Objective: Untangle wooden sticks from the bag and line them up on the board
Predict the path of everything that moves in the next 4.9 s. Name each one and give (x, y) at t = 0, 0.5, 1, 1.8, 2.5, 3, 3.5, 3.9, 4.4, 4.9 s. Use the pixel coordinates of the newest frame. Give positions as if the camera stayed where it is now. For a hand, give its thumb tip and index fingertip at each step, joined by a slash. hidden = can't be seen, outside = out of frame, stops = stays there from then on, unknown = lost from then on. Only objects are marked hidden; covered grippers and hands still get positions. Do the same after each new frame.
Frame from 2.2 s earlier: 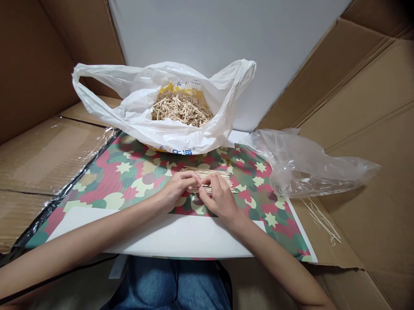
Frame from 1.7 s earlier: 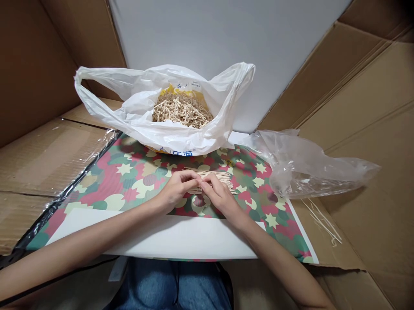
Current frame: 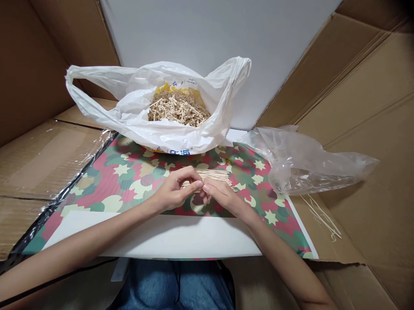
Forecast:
thin pale wooden stick: (204, 186) (204, 189) (202, 200) (202, 192) hidden hidden hidden hidden hidden hidden
thin pale wooden stick: hidden hidden hidden hidden hidden hidden hidden hidden (195, 171) (198, 183)
left hand: (204, 185)/(201, 189) (203, 184)/(200, 189) (205, 195)/(190, 206) (199, 188)/(194, 195) (186, 159)/(191, 162) (182, 161)/(178, 164) (178, 175)/(171, 180) (183, 182)/(182, 183) (181, 171)/(181, 171) (193, 193)/(192, 193)
right hand: (204, 186)/(205, 200) (206, 191)/(210, 203) (203, 204)/(201, 212) (210, 195)/(217, 203) (218, 174)/(214, 176) (238, 175)/(239, 181) (233, 181)/(235, 188) (215, 174)/(216, 176) (213, 179)/(214, 180) (208, 187)/(207, 190)

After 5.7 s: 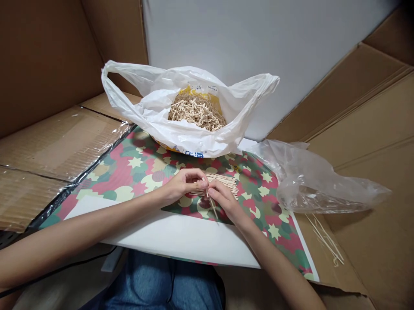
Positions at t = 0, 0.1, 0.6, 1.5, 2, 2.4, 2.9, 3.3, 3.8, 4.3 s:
thin pale wooden stick: (210, 197) (209, 197) (211, 196) (210, 181) (208, 184) (208, 189) (205, 193) (198, 199) (198, 200) (204, 192)
left hand: (208, 184)/(205, 185) (208, 184)/(206, 185) (210, 186)/(209, 186) (208, 185)/(204, 186) (210, 185)/(204, 186) (211, 192)/(208, 195) (209, 196)/(202, 197) (199, 202)/(194, 203) (201, 201)/(194, 204) (208, 193)/(203, 191)
right hand: (210, 189)/(208, 196) (208, 190)/(207, 196) (209, 189)/(210, 194) (214, 187)/(215, 192) (214, 186)/(216, 194) (211, 188)/(212, 193) (210, 194)/(208, 199) (202, 202)/(202, 207) (202, 200)/(204, 201) (206, 194)/(209, 199)

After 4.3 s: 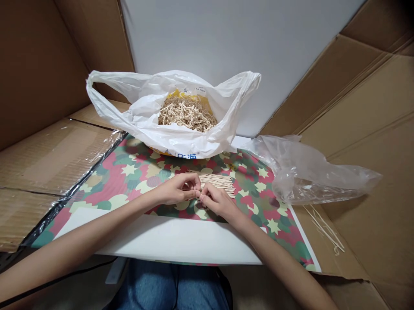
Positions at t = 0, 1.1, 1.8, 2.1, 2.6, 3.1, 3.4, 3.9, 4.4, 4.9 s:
thin pale wooden stick: (199, 194) (205, 195) (202, 185) (201, 186) (198, 188) (202, 200) (204, 192) (202, 188) (203, 193) (203, 198)
left hand: (202, 194)/(198, 192) (203, 194)/(202, 194) (198, 188)/(197, 193) (201, 186)/(199, 189) (196, 185)/(196, 188) (202, 190)/(195, 198) (202, 183)/(197, 191) (204, 187)/(199, 195) (203, 186)/(197, 193) (205, 194)/(191, 204)
right hand: (201, 195)/(204, 200) (206, 194)/(208, 201) (209, 185)/(208, 188) (201, 193)/(200, 190) (200, 192)/(200, 192) (204, 197)/(207, 202) (208, 192)/(212, 199) (200, 193)/(202, 200) (206, 195)/(205, 204) (206, 201)/(210, 210)

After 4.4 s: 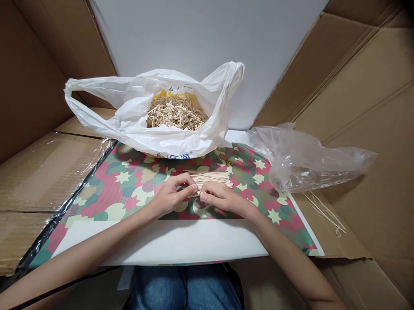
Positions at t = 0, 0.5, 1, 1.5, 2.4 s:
left hand: (197, 186)/(193, 194) (200, 194)/(187, 205) (197, 195)/(184, 208) (191, 189)/(182, 201) (177, 120)/(174, 111)
right hand: (201, 195)/(203, 203) (201, 201)/(208, 209) (205, 198)/(217, 208) (206, 200)/(215, 209) (213, 178)/(212, 182)

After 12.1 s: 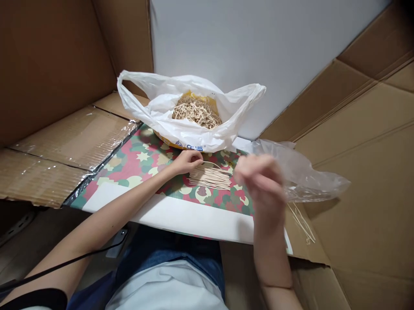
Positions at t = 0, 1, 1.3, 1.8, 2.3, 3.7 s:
thin pale wooden stick: (212, 164) (210, 160) (209, 167) (210, 174) (207, 174) (210, 160)
left hand: (203, 163)/(202, 163) (201, 153)/(203, 166) (206, 167)/(205, 171) (208, 167)/(208, 167) (208, 162)/(205, 164) (206, 161)/(206, 162)
right hand: (238, 166)/(230, 163) (217, 168)/(216, 173) (213, 170)/(212, 175) (210, 170)/(209, 174) (207, 170)/(208, 173) (212, 166)/(213, 171)

